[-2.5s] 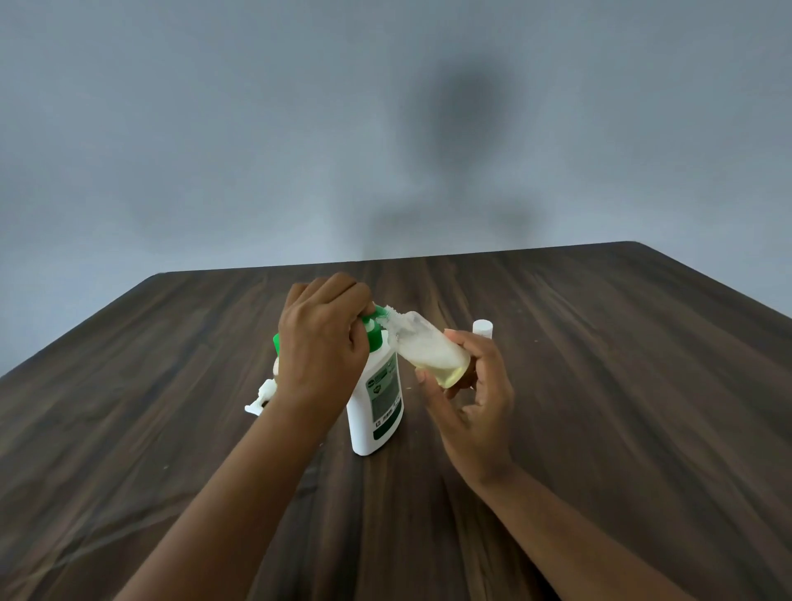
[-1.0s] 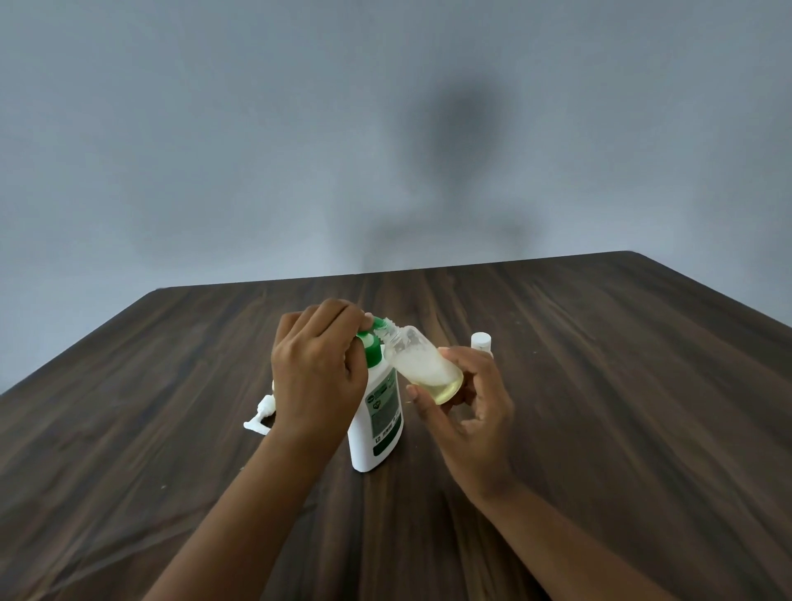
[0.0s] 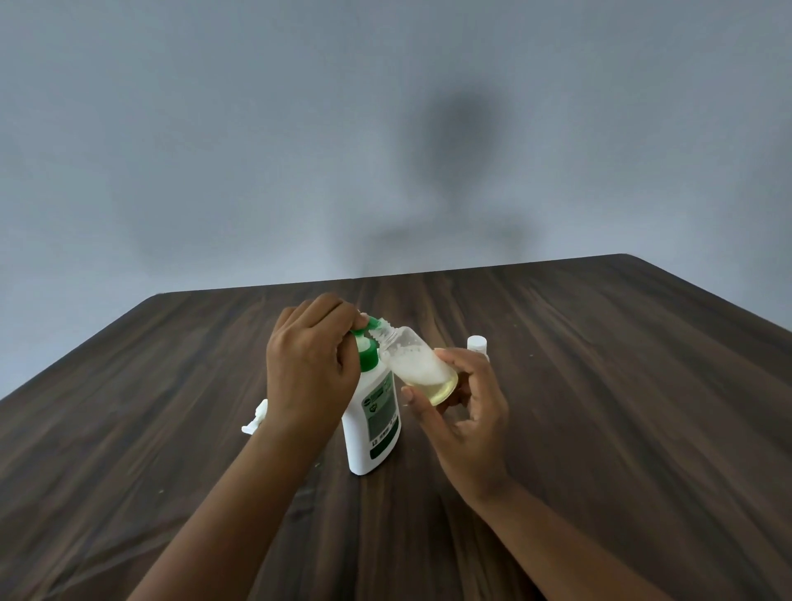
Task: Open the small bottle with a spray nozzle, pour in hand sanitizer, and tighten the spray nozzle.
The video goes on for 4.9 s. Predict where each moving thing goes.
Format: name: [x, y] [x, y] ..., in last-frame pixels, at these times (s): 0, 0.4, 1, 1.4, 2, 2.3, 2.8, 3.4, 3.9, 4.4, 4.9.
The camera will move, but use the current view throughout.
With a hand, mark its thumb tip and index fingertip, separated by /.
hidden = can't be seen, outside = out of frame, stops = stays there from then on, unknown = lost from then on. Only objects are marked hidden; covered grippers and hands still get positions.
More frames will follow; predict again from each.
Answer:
left hand: [336, 324]/[357, 331] [335, 339]/[358, 339] [337, 345]/[358, 339] [342, 334]/[359, 330] [338, 332]/[358, 329] [334, 348]/[359, 336] [339, 341]/[356, 338] [336, 338]/[357, 336] [338, 339]/[357, 339] [338, 338]/[356, 336] [341, 325]/[360, 327]

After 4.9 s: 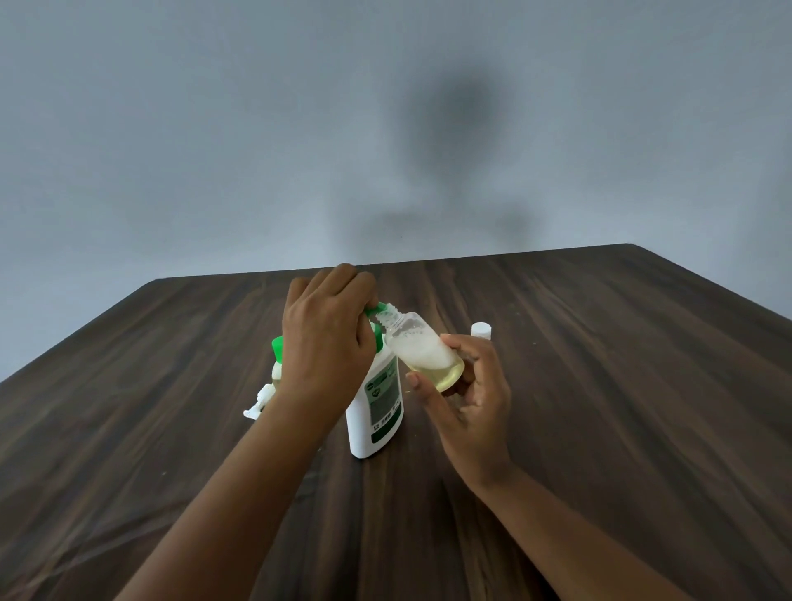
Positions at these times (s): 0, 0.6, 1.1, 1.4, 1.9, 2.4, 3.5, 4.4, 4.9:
left hand: [345, 310]/[364, 312] [338, 324]/[360, 318] [335, 321]/[361, 314] [335, 329]/[360, 322] [334, 329]/[360, 322] [336, 330]/[363, 323] [342, 329]/[363, 323] [344, 323]/[367, 317] [350, 327]/[369, 322]

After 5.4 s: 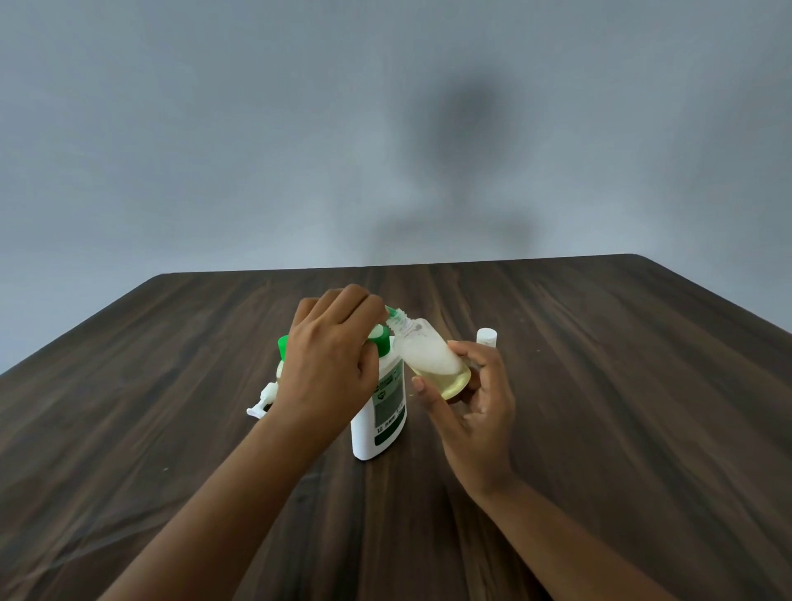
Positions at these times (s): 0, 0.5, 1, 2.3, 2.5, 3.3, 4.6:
left hand: [359, 333]/[377, 326] [359, 331]/[373, 327] [356, 331]/[372, 328] [368, 313]/[377, 314] [361, 315]/[373, 320] [361, 317]/[369, 323] [357, 307]/[364, 320]

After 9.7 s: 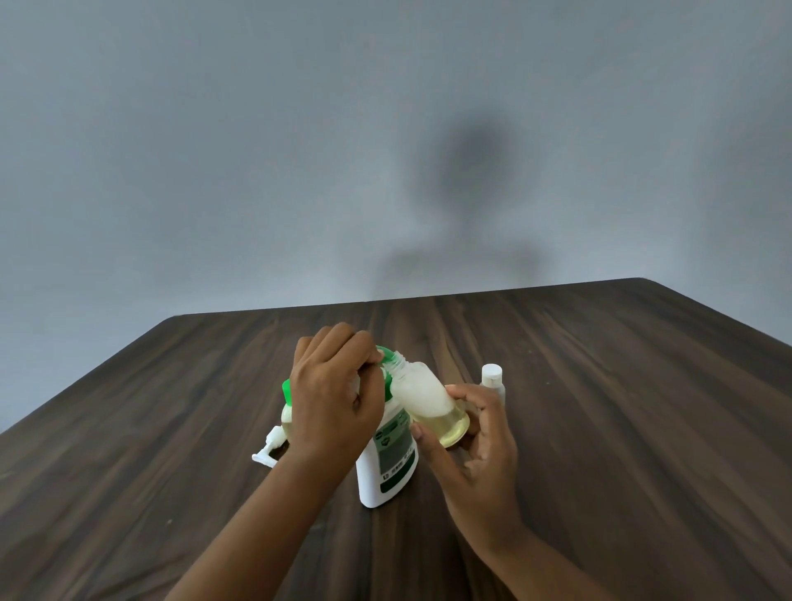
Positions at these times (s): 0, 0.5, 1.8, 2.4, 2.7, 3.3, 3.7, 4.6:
left hand: [357, 357]/[363, 370] [362, 351]/[366, 366] [361, 362]/[368, 377] [362, 360]/[369, 375] [360, 351]/[368, 365] [360, 356]/[368, 368] [362, 349]/[370, 362] [369, 368]/[381, 361]

